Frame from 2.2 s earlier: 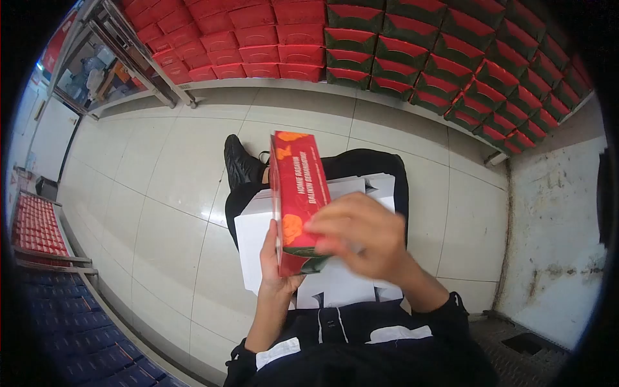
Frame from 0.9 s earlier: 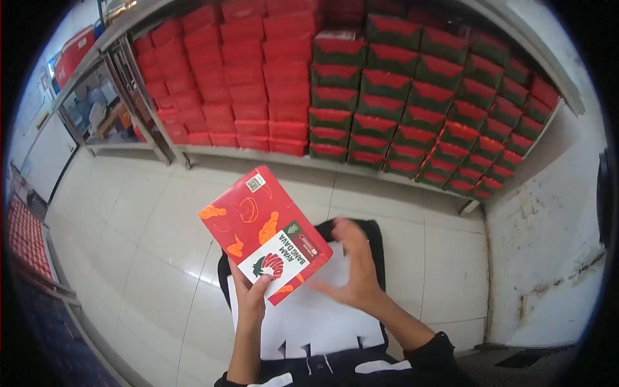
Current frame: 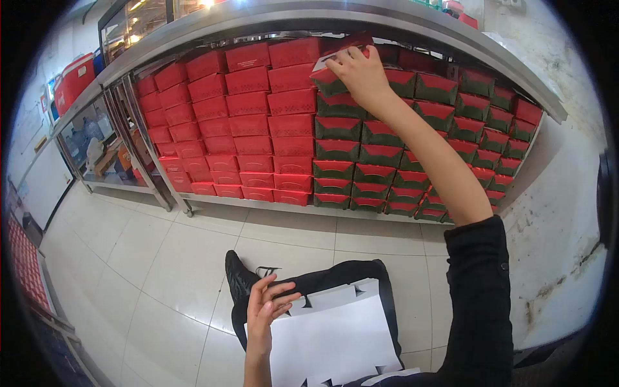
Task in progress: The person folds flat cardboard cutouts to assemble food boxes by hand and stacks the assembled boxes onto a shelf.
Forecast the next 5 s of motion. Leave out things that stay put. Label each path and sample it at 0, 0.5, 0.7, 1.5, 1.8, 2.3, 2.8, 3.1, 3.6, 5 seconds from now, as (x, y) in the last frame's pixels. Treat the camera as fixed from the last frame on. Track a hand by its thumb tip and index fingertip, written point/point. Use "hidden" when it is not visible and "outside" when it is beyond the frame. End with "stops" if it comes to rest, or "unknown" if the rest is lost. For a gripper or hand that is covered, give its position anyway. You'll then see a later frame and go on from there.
red and green food box: (339, 68) (337, 72) (355, 61) (353, 81) (354, 79) (343, 74) (343, 74) (343, 74) hidden hidden
left hand: (270, 301)/(272, 277) (334, 105)/(326, 51) (346, 81)/(346, 33) (348, 99)/(357, 63) (358, 85)/(359, 57) (364, 102)/(355, 76) (303, 307)/(303, 293) (313, 322)/(312, 309) (271, 340)/(282, 352) (274, 349)/(276, 346)
right hand: (345, 72)/(332, 60) (352, 79)/(336, 59) (353, 89)/(344, 59) (376, 81)/(382, 67) (395, 85)/(396, 66) (375, 191)/(373, 185) (324, 257)/(331, 222) (331, 138)/(338, 105) (358, 276)/(363, 291) (339, 308)/(331, 290)

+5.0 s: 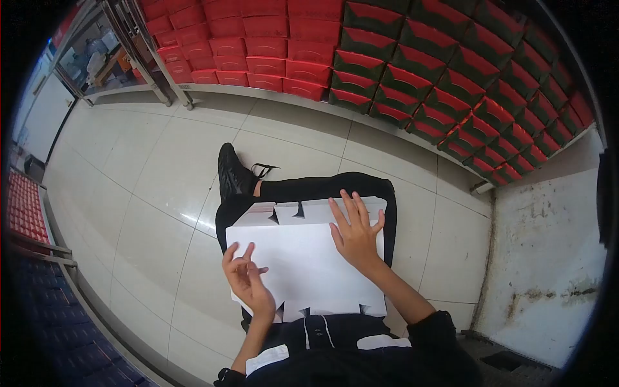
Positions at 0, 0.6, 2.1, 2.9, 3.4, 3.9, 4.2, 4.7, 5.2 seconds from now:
red and green food box: (305, 269) (305, 260) (338, 224) (302, 178) (278, 183) (281, 182) (281, 202) (278, 208) (279, 207)
left hand: (250, 266)/(253, 263) (319, 257)/(310, 242) (293, 260)/(300, 244) (277, 266)/(286, 275) (252, 238)/(175, 194) (282, 201)/(286, 192) (311, 204)/(312, 207) (323, 226)/(319, 227) (330, 242)/(333, 237)
right hand: (335, 226)/(330, 203) (349, 271)/(346, 264) (363, 217)/(380, 163) (348, 239)/(353, 232) (341, 232)/(351, 176) (325, 194)/(316, 159) (346, 200)/(349, 187) (351, 225)/(356, 218) (348, 253)/(346, 248)

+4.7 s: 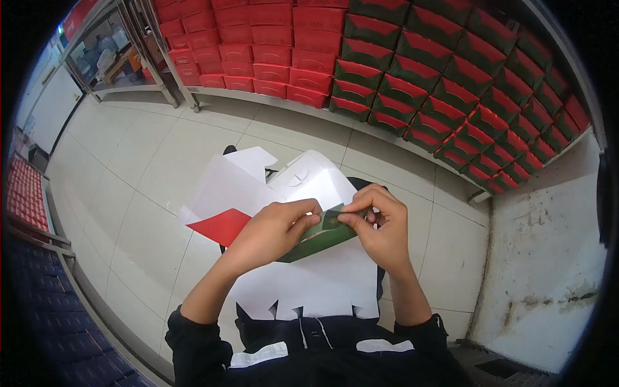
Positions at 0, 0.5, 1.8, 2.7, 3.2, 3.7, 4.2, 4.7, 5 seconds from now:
red and green food box: (276, 203) (277, 203) (287, 179) (325, 240) (318, 268) (315, 272) stops
left hand: (316, 219)/(313, 220) (322, 235)/(325, 231) (275, 216)/(247, 197) (291, 266)/(256, 225) (287, 272)/(273, 247) (275, 279)/(268, 255) (287, 292)/(273, 243) (277, 301)/(317, 249) (277, 295)/(313, 256)
right hand: (342, 219)/(347, 212) (339, 247)/(338, 241) (329, 219)/(332, 201) (289, 269)/(286, 247) (353, 279)/(357, 262) (350, 294)/(365, 264) (341, 296)/(355, 255) (341, 304)/(329, 256) (338, 304)/(325, 263)

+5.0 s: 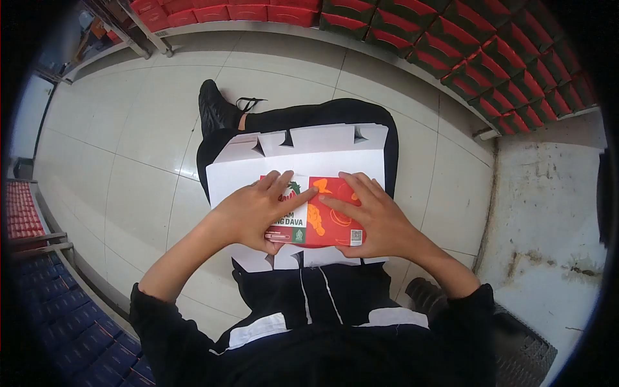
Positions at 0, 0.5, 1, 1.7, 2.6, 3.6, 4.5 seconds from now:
red and green food box: (312, 212) (315, 221) (306, 234) (305, 236) (309, 235) (286, 210) (304, 207)
left hand: (272, 242)/(311, 191) (281, 224)/(253, 168) (282, 227)/(264, 194) (273, 250)/(262, 210) (276, 233)/(272, 200) (273, 242)/(234, 150) (272, 209)/(282, 197)
right hand: (343, 248)/(326, 198) (337, 254)/(333, 206) (283, 234)/(271, 192) (287, 249)/(267, 208) (347, 276)/(320, 220) (325, 245)/(325, 162) (298, 218)/(295, 208)

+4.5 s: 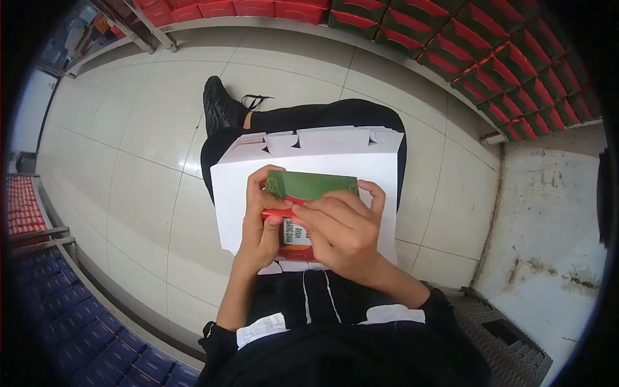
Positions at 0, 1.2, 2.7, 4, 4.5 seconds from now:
red and green food box: (311, 215) (340, 226) (276, 170) (264, 103) (347, 53)
left hand: (279, 217)/(289, 203) (311, 236)/(288, 177) (217, 210)/(236, 179) (296, 195)/(259, 170) (322, 142)/(291, 101)
right hand: (305, 225)/(302, 216) (304, 218)/(305, 202) (337, 221)/(328, 168) (316, 201)/(296, 199) unknown

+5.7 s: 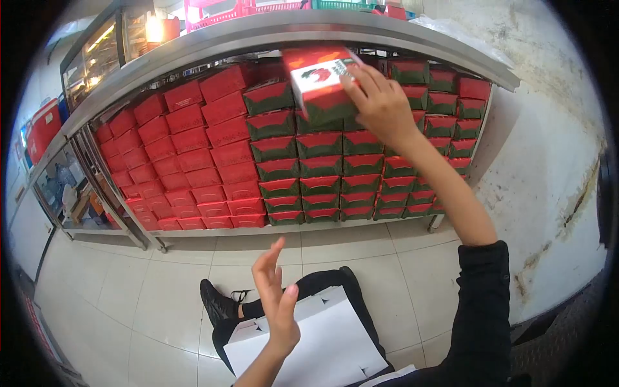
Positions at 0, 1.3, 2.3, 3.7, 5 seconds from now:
white, red and green cardboard box cutout: (319, 346) (294, 356) (252, 326) (254, 309) (242, 319)
left hand: (294, 287)/(272, 247) (309, 349)/(312, 347) (285, 340)/(268, 319) (284, 360)/(287, 369) (285, 323)/(292, 319)
right hand: (357, 97)/(344, 79) (310, 339)/(302, 332) (299, 339)/(293, 330) (293, 349)/(280, 329) (296, 329)/(292, 325)

